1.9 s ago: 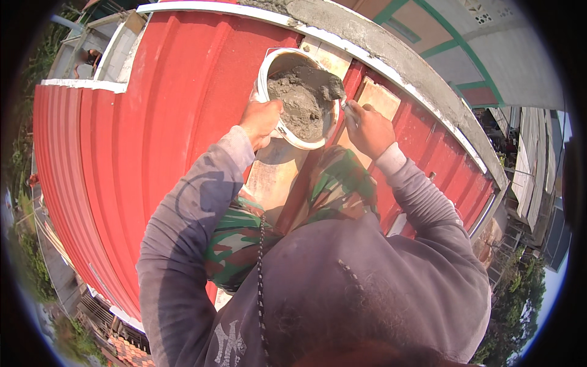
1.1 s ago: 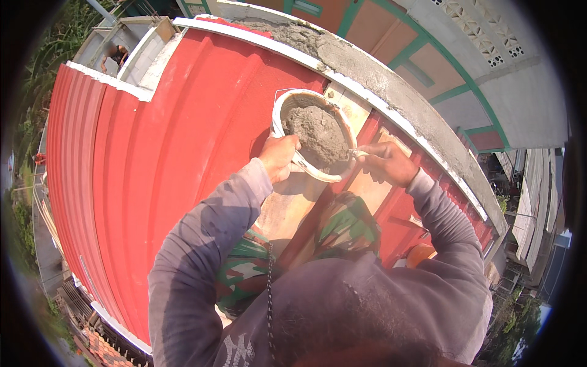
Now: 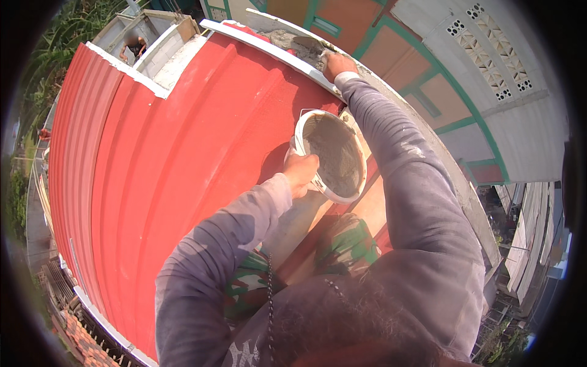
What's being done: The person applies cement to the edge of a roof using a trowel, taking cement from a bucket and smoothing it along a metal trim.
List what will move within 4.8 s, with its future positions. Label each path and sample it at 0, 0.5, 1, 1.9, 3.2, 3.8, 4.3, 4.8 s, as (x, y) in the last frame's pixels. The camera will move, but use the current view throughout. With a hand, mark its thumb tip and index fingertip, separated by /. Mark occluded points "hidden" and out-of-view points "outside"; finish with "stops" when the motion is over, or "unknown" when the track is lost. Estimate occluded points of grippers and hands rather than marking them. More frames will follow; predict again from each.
white-rimmed cement bucket: (328, 156) (328, 160) (334, 170) (335, 165) (327, 154) stops
metal trowel with pale handle: (316, 51) (377, 119) (355, 178) (349, 179) (361, 147) (332, 53) (336, 64) (375, 124)
right hand: (329, 66)/(328, 59) (392, 146)/(393, 132) (368, 186)/(369, 185) (361, 193)/(364, 184) (386, 160)/(383, 165) (343, 64)/(346, 59) (347, 79)/(349, 77) (387, 154)/(390, 140)

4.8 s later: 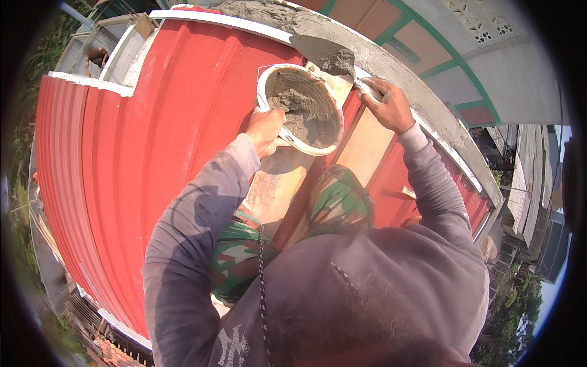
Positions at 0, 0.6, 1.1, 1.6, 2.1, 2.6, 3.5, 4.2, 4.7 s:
white-rimmed cement bucket: (300, 108) (308, 115) (313, 126) (309, 126) (285, 98) (256, 87) (215, 120) (222, 121) (227, 119)
metal trowel with pale handle: (341, 67) (325, 102) (337, 105) (312, 150) (318, 108) (298, 6) (296, 25) (263, 13) (314, 35)
left hand: (285, 116)/(282, 109) (293, 125)/(289, 104) (296, 131)/(289, 97) (294, 129)/(285, 96) (267, 112)/(265, 106) (236, 110)/(238, 103) (198, 175)/(201, 168) (197, 168)/(204, 154) (206, 165)/(211, 161)
right hand: (360, 95)/(361, 81) (347, 124)/(346, 114) (353, 133)/(356, 129) (320, 156)/(319, 159) (337, 117)/(341, 127) (309, 18)/(314, 16) (294, 28)/(296, 39) (256, 16)/(251, 21) (307, 32)/(307, 43)

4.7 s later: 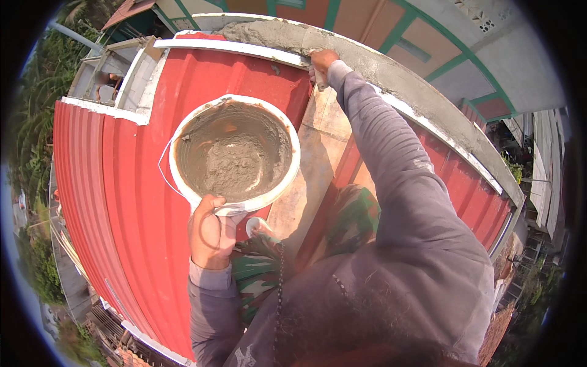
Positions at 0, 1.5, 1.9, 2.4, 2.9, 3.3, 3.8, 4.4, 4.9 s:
white-rimmed cement bucket: (235, 154) (282, 137) (242, 132) (223, 142) (223, 138) (226, 139) (226, 142) (224, 145) (227, 141)
metal trowel with pale handle: (315, 52) (307, 163) (295, 84) (249, 32) (257, 47) (297, 58) (299, 55) (273, 55) (295, 91)
left hand: (219, 200)/(224, 196) (263, 164)/(258, 147) (235, 161)/(230, 149) (221, 175)/(212, 163) (214, 176)/(212, 165) (214, 176)/(212, 165) (213, 182)/(212, 168) (211, 183)/(213, 176) (214, 181)/(212, 167)
right hand: (308, 51)/(309, 62) (329, 163)/(325, 171) (320, 81)/(315, 93) (264, 36)/(267, 33) (252, 53)/(250, 60) (286, 69)/(287, 73) (298, 55)/(291, 61) (267, 61)/(270, 69) (305, 95)/(303, 102)

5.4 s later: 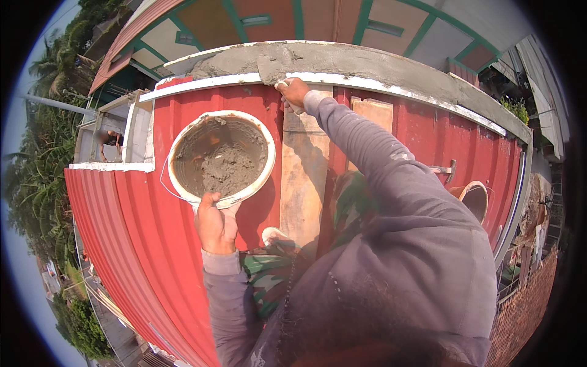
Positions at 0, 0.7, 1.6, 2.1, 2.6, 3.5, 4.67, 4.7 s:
white-rimmed cement bucket: (221, 159) (223, 159) (223, 160) (225, 157) (219, 156) (222, 132) (221, 112) (219, 111)
metal trowel with pale handle: (275, 77) (367, 70) (392, 84) (324, 64) (237, 73) (259, 136) (233, 102) (233, 113)
left hand: (217, 194)/(216, 183) (215, 195)/(214, 183) (213, 194)/(213, 182) (217, 191)/(213, 175) (220, 179)/(210, 169) (224, 164)/(206, 150) (218, 154)/(206, 142) (217, 154)/(205, 142)
right hand: (278, 85)/(281, 91) (363, 72)/(362, 79) (391, 89)/(390, 97) (327, 69)/(325, 75) (265, 107)/(262, 94) (268, 132)/(270, 138) (267, 130)/(256, 116) (268, 136)/(255, 123)

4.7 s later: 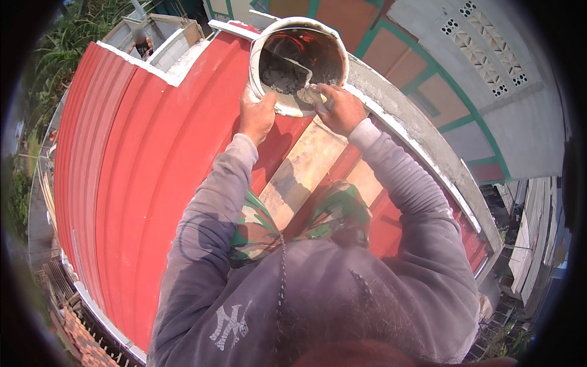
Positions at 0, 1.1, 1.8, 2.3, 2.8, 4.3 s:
white-rimmed cement bucket: (299, 67) (299, 70) (289, 70) (292, 71) (304, 81) (241, 92)
metal trowel with pale handle: (305, 76) (318, 72) (305, 89) (323, 73) (316, 110) (300, 26)
left hand: (273, 95)/(269, 80) (273, 94)/(257, 72) (272, 94)/(253, 69) (267, 98)/(253, 71) (271, 108)/(263, 76) (238, 120)/(231, 111)
right hand: (319, 109)/(315, 94) (322, 101)/(321, 87) (317, 102)/(316, 91) (326, 84)/(332, 83) (336, 114)/(326, 118) (309, 32)/(309, 35)

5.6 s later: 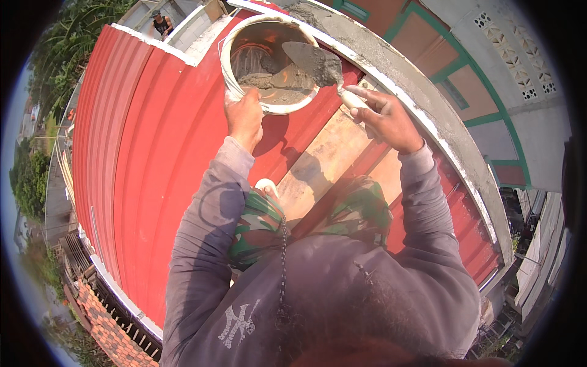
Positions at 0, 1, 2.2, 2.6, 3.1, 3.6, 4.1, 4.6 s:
white-rimmed cement bucket: (271, 64) (311, 56) (316, 57) (316, 54) (315, 63) (323, 59) (308, 51) (316, 60)
metal trowel with pale handle: (328, 73) (313, 65) (332, 74) (329, 60) (358, 98) (322, 90) (313, 95) (325, 80)
left hand: (258, 92)/(251, 77) (273, 84)/(272, 67) (279, 82)/(278, 65) (285, 84)/(281, 61) (280, 87)/(269, 54) (285, 85)/(285, 66) (277, 84)/(272, 64) (281, 85)/(279, 60)
right hand: (358, 105)/(349, 84) (341, 103)/(329, 83) (339, 117)/(338, 95) (324, 107)/(328, 84) (356, 128)/(361, 118) (336, 123)/(337, 107) (339, 129)/(338, 111) (329, 93)/(330, 88)

